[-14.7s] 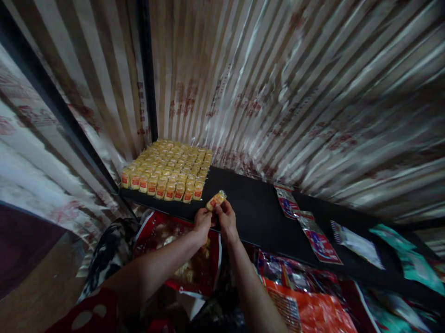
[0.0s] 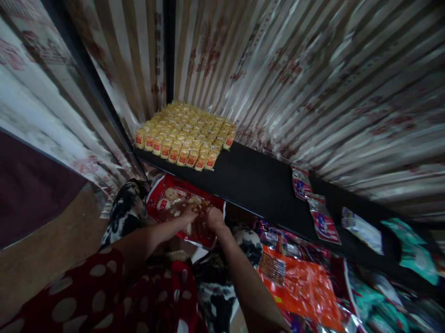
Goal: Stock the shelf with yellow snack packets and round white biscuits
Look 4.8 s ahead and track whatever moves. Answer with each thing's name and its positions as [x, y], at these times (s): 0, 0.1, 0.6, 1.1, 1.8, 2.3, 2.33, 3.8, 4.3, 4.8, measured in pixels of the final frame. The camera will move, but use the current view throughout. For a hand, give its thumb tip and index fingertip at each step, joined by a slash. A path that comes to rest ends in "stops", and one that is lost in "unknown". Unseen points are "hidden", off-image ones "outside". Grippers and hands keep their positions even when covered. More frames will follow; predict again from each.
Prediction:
yellow snack packet with red label: hidden [201, 211] [211, 193] [229, 176] [234, 143] [232, 141] [232, 142] [229, 146] stops
left hand: [200, 214]/[201, 208] [198, 213]/[199, 208] [204, 195]/[203, 194] [222, 182]/[221, 178] [233, 156]/[232, 150] [231, 152]/[230, 149] [231, 152]/[230, 148] [206, 206]/[208, 207] [200, 212]/[200, 211] [199, 203]/[199, 204]
right hand: [205, 215]/[204, 215] [207, 213]/[204, 212] [217, 196]/[224, 188] [231, 180]/[230, 176] [234, 150]/[235, 145] [232, 148]/[233, 144] [232, 148]/[233, 144] [211, 206]/[211, 202] [209, 207]/[208, 204] [207, 207]/[205, 205]

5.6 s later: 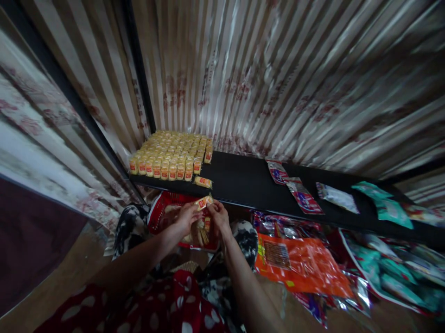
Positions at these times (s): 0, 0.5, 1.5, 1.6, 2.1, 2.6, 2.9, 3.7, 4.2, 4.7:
yellow snack packet with red label: [203, 203] [211, 189] [209, 161] [209, 157] stops
left hand: [199, 208]/[198, 206] [211, 197]/[209, 196] unknown
right hand: [208, 204]/[211, 201] [215, 188]/[218, 184] unknown

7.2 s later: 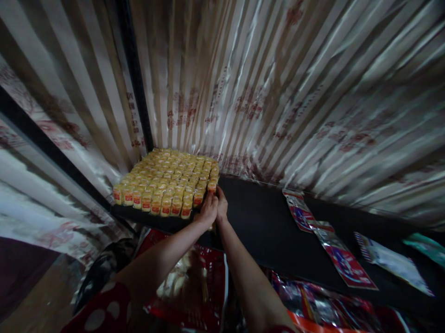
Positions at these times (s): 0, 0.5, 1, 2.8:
right hand: [213, 196]/[215, 187] [214, 196]/[215, 187] [218, 191]/[218, 184] [230, 183]/[223, 180]

